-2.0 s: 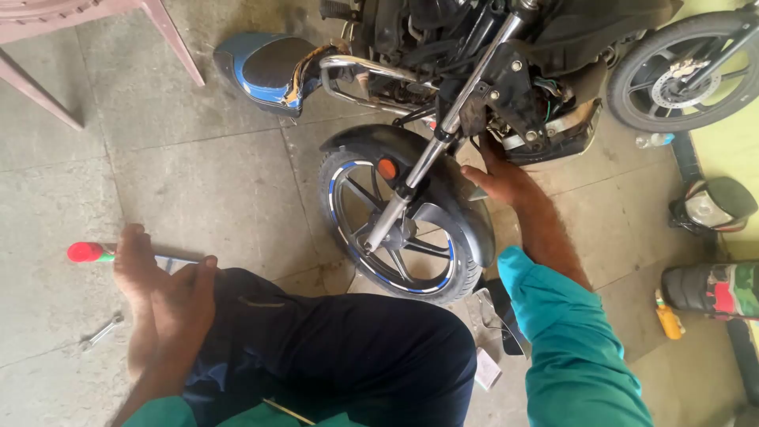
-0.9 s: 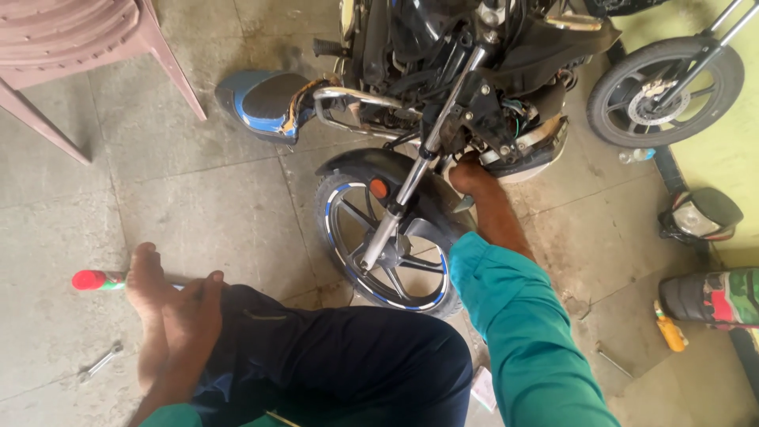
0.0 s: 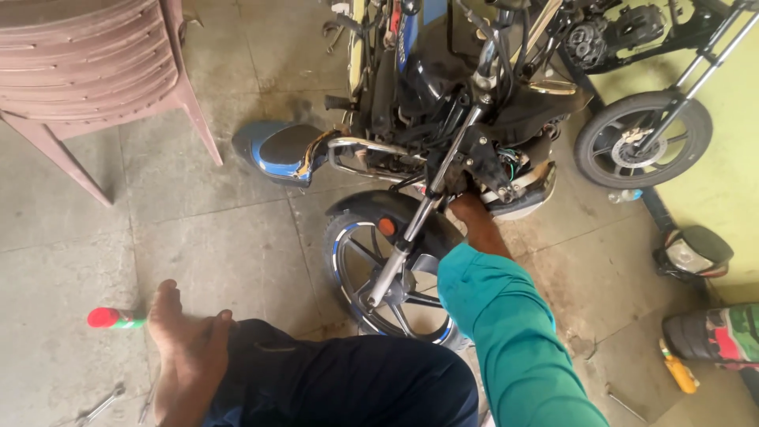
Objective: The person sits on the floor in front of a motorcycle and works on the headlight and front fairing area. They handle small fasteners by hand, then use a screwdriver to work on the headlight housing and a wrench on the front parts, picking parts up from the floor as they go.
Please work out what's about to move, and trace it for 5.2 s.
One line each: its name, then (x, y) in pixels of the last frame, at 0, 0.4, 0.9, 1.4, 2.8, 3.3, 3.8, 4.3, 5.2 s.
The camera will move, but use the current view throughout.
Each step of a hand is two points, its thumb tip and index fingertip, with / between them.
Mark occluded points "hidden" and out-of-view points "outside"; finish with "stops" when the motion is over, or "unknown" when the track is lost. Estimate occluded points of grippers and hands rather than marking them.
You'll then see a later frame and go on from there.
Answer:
motorcycle front wheel with black fender: (401, 267) (401, 267) (401, 267) (401, 267) (396, 287) (392, 295) (392, 281) stops
black motorcycle headlight housing: (522, 148) (522, 148) (522, 148) (522, 148) (464, 151) (466, 160) (452, 162) stops
handful of small bolts and nuts: hidden hidden hidden hidden hidden (341, 353) (366, 360) (381, 366) (379, 377)
left hand: (218, 320)/(199, 297) (217, 320)/(173, 296) (211, 319)/(169, 293) (209, 306)/(186, 292) (207, 313)/(221, 329) (317, 315)/(358, 306) (338, 322)/(388, 313) (355, 327)/(405, 322) (361, 334)/(408, 332)
right hand: (455, 193)/(464, 178) (455, 196)/(462, 183) (455, 202)/(461, 204) (451, 209)/(463, 210) (428, 305)/(430, 312) (405, 321)/(401, 328) (406, 307)/(405, 298) (408, 361)/(407, 344) (392, 376)/(389, 367)

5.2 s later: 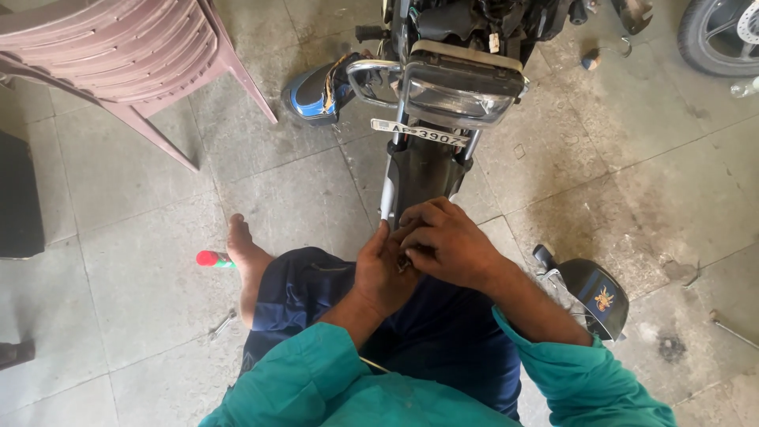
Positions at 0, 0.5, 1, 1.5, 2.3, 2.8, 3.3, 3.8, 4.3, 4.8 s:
small bolt with washer: hidden hidden hidden hidden (447, 256) (443, 233) (442, 228) (443, 219) hidden hidden
left hand: (380, 221)/(429, 218) (383, 220)/(428, 223) (382, 221)/(425, 219) (388, 221)/(429, 220) (392, 221)/(433, 221) (442, 237)/(440, 233) (439, 231)/(436, 222) (440, 219)/(440, 219) (421, 75)/(404, 58) (431, 13)/outside
right hand: (412, 255)/(408, 247) (408, 251)/(410, 241) (430, 252)/(423, 237) (420, 257)/(423, 248) (427, 256)/(430, 246) (445, 234)/(443, 230) (444, 234)/(447, 230) (446, 224)/(448, 218) (517, 157)/(510, 149) (561, 30)/(554, 35)

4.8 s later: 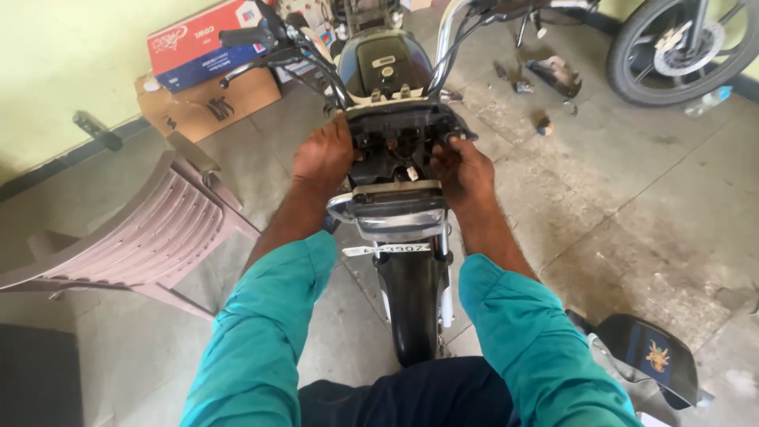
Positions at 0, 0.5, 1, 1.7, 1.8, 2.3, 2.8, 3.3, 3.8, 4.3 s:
left hand: (356, 154)/(338, 113) (356, 139)/(336, 107) (385, 142)/(368, 113) (427, 159)/(417, 160) (426, 158)/(415, 153) (406, 150)/(401, 152) (397, 153)/(390, 153) (410, 171)/(388, 169) (398, 154)/(384, 145) (408, 183)/(383, 186)
right hand: (457, 138)/(454, 142) (447, 129)/(443, 131) (438, 138)/(434, 138) (443, 139)/(441, 132) (443, 140)/(440, 134) (449, 144)/(437, 138) (421, 160)/(415, 152) (420, 163)/(423, 152) (420, 166)/(423, 151) (419, 167)/(417, 153)

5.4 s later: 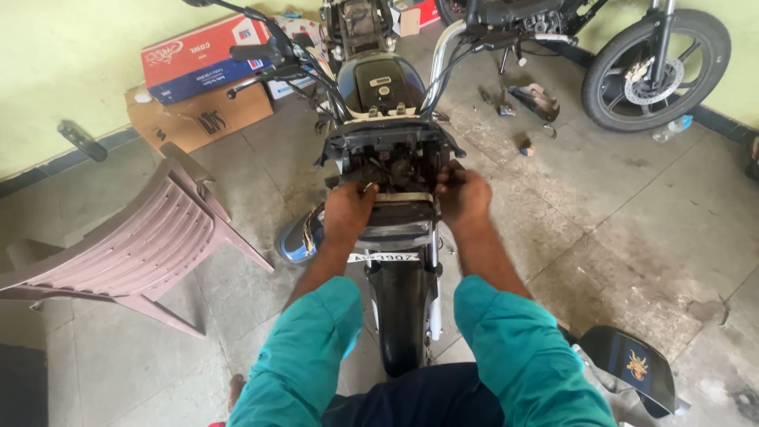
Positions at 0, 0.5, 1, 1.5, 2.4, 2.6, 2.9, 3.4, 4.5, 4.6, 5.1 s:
left hand: (375, 186)/(363, 192) (384, 193)/(368, 193) (406, 187)/(389, 178) (385, 136)/(375, 137) (379, 184)/(368, 188) (363, 189)/(355, 190) (367, 184)/(358, 185) (371, 185)/(363, 181) (390, 163)/(375, 158) (394, 174)/(376, 170) (387, 180)/(376, 165)
right hand: (457, 170)/(449, 163) (412, 185)/(415, 168) (408, 185)/(414, 180) (418, 169)/(426, 170) (403, 171)/(425, 175) (400, 177)/(410, 168) (391, 176)/(405, 170) (387, 176)/(404, 177) (396, 179)/(403, 169) (397, 178)/(404, 172) (402, 182)/(406, 177)

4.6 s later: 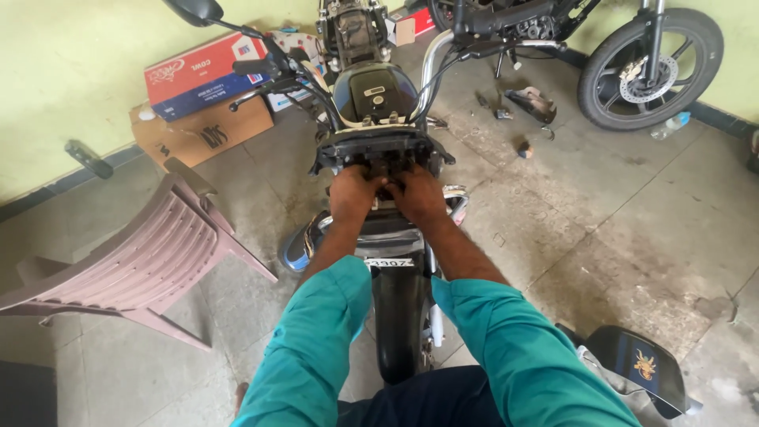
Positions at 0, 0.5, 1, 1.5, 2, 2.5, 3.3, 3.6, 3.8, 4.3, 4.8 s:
small bolt with washer: hidden hidden hidden hidden hidden (440, 277) (426, 299) (430, 302) (427, 304) (425, 286) hidden
left hand: (384, 180)/(368, 176) (378, 185)/(367, 171) (372, 178)/(365, 166) (370, 172)/(364, 163) (346, 208)/(341, 204) (417, 304)/(410, 291) (426, 303)/(420, 299) (430, 305)/(426, 304) (427, 304)/(425, 301) (423, 289)/(421, 282) (380, 176)/(374, 169)
right hand: (387, 184)/(395, 177) (393, 187)/(397, 182) (383, 183)/(398, 185) (379, 178)/(402, 189) (442, 217)/(436, 222) (448, 285)/(431, 268) (440, 301)/(441, 268) (436, 300)/(444, 261) (432, 301)/(435, 256) (430, 282)/(424, 275) (403, 172)/(408, 169)

